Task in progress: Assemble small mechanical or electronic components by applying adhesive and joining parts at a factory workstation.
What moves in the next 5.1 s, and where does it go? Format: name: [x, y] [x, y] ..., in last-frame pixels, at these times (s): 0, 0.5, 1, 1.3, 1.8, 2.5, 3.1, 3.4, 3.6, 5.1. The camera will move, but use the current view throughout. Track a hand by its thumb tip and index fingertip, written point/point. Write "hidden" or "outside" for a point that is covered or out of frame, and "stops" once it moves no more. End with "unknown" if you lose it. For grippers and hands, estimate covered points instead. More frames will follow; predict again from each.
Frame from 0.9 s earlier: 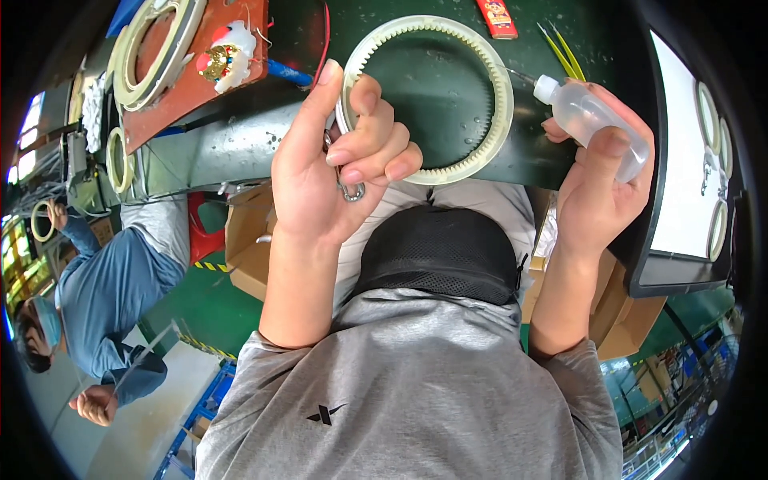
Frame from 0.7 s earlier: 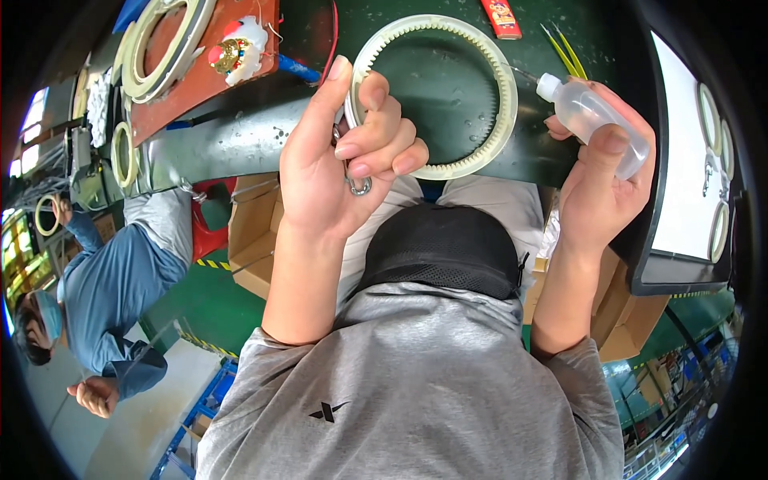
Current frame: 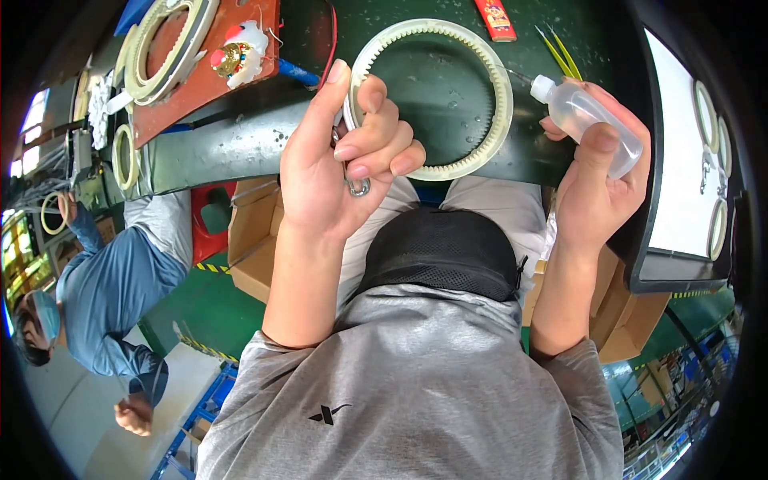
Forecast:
cream toothed ring with metal clasp: [428, 100] [428, 97] [427, 101] [428, 106] [430, 102] [441, 153] [441, 153] [442, 153] [442, 155] [381, 159]
translucent needle-tip glue bottle: [589, 124] [593, 125] [598, 127] [590, 127] [592, 129] [613, 135] [567, 131] [563, 130] [562, 129] outside
left hand: [332, 69]/[362, 103] [332, 70]/[361, 105] [327, 72]/[360, 110] [329, 76]/[363, 115] [327, 73]/[362, 109] [469, 258]/[445, 233] [477, 229]/[457, 223] [477, 227]/[458, 224] [478, 230]/[461, 221] [362, 238]/[389, 209]
right hand: [610, 128]/[593, 91] [614, 129]/[601, 95] [629, 135]/[596, 92] [605, 126]/[592, 95] [601, 131]/[599, 96] [666, 172]/[609, 97] [586, 125]/[570, 98] [578, 123]/[566, 97] [572, 125]/[566, 96] outside

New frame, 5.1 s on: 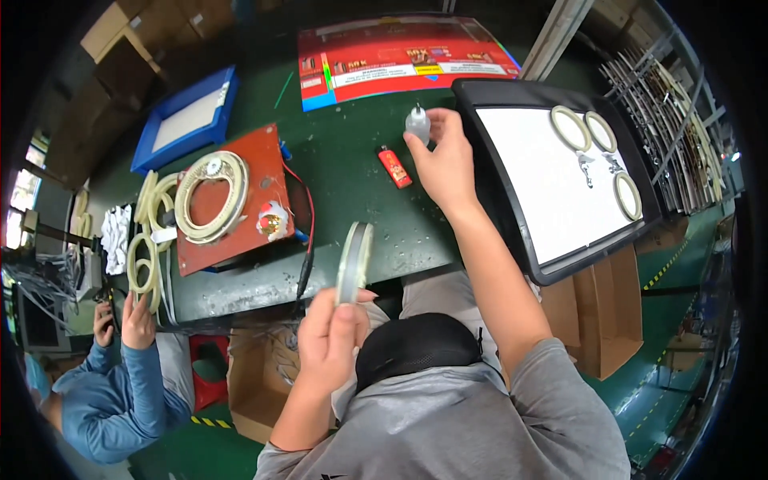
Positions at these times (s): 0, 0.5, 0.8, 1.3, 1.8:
cream toothed ring with metal clasp: [354, 270] [425, 307] [600, 209] [586, 212] [599, 203]
left hand: [354, 308]/[364, 297] [398, 281]/[419, 216] [458, 223]/[461, 203] [437, 229]/[442, 220] [439, 232]/[443, 225]
right hand: [409, 137]/[431, 118] [437, 300]/[420, 264] [608, 179]/[598, 163] [589, 187]/[587, 180] [583, 206]/[584, 191]

